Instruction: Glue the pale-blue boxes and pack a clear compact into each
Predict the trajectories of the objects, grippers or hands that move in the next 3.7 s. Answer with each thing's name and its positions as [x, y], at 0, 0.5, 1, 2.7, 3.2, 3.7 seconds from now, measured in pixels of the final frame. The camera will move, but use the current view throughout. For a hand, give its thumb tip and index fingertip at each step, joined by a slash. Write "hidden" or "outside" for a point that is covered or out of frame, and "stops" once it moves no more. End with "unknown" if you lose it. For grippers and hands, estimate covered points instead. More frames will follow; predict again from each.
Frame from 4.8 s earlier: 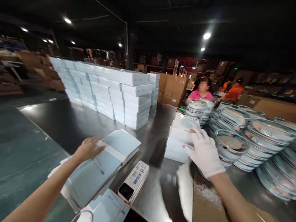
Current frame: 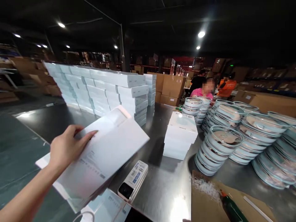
green hot glue gun: [234, 210] [234, 210] [234, 210] outside outside outside
pale-blue box: [99, 154] [158, 195] [191, 192] outside outside outside
left hand: [96, 130]/[84, 130] [156, 179]/[156, 177] [177, 192]/[179, 165] outside/[159, 208] outside/[170, 216] outside/[159, 208]

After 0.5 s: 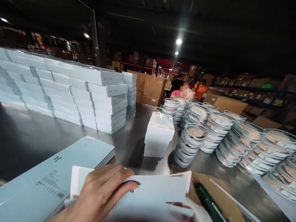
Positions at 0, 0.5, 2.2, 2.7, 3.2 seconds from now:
green hot glue gun: [208, 200] [208, 200] outside outside outside
pale-blue box: [134, 194] [167, 184] outside outside outside
left hand: [133, 179]/[133, 178] [154, 187]/[157, 162] outside/[139, 208] outside/[149, 212] outside/[138, 208]

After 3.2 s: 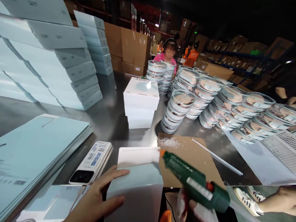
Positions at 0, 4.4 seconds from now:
green hot glue gun: [194, 182] [192, 162]
pale-blue box: [136, 185] [139, 159]
clear round compact: [183, 99] [142, 151]
left hand: [121, 195]/[126, 171] [115, 184]/[123, 140]
right hand: [192, 178]/[182, 177] [170, 173]/[171, 144]

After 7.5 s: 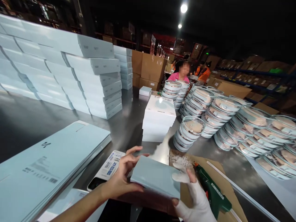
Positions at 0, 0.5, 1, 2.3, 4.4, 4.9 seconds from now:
green hot glue gun: [210, 190] [210, 190] [210, 190] [210, 190] [177, 205] [189, 208]
pale-blue box: [155, 182] [151, 177] hidden [165, 101] stops
pale-blue box: [49, 162] [49, 162] [49, 162] [145, 185] [144, 194] [144, 197]
left hand: [140, 191]/[140, 162] [140, 173]/[142, 167] [103, 145]/[104, 139] [131, 215]/[148, 164] [138, 210]/[142, 183] [136, 211]/[138, 184]

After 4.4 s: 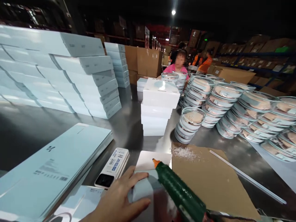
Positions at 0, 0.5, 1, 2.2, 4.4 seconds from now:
green hot glue gun: [180, 192] [194, 195] [214, 183] [209, 176] [209, 176]
pale-blue box: [150, 185] [151, 187] [149, 195] [164, 179] [156, 174]
clear round compact: [193, 117] [193, 117] [193, 117] [193, 117] [157, 165]
left hand: [144, 199]/[146, 175] [142, 201]/[142, 176] [126, 212]/[136, 185] [129, 166]/[122, 148] [127, 182]/[140, 166]
right hand: [180, 199]/[175, 190] [184, 178]/[183, 170] [224, 188]/[217, 190] unknown

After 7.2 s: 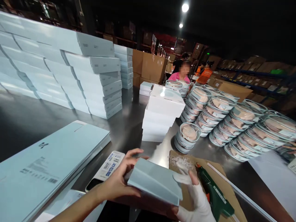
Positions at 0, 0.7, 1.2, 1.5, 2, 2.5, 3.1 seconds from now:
pale-blue box: [155, 183] [154, 178] [177, 78] [173, 88] stops
pale-blue box: [49, 162] [49, 162] [49, 162] [49, 165] [97, 175] [152, 196] [159, 179]
left hand: [139, 196]/[143, 164] [132, 162]/[137, 154] [109, 155]/[114, 150] [62, 139]/[46, 139] [77, 166]/[65, 162] outside/[150, 181] [141, 161]/[150, 148]

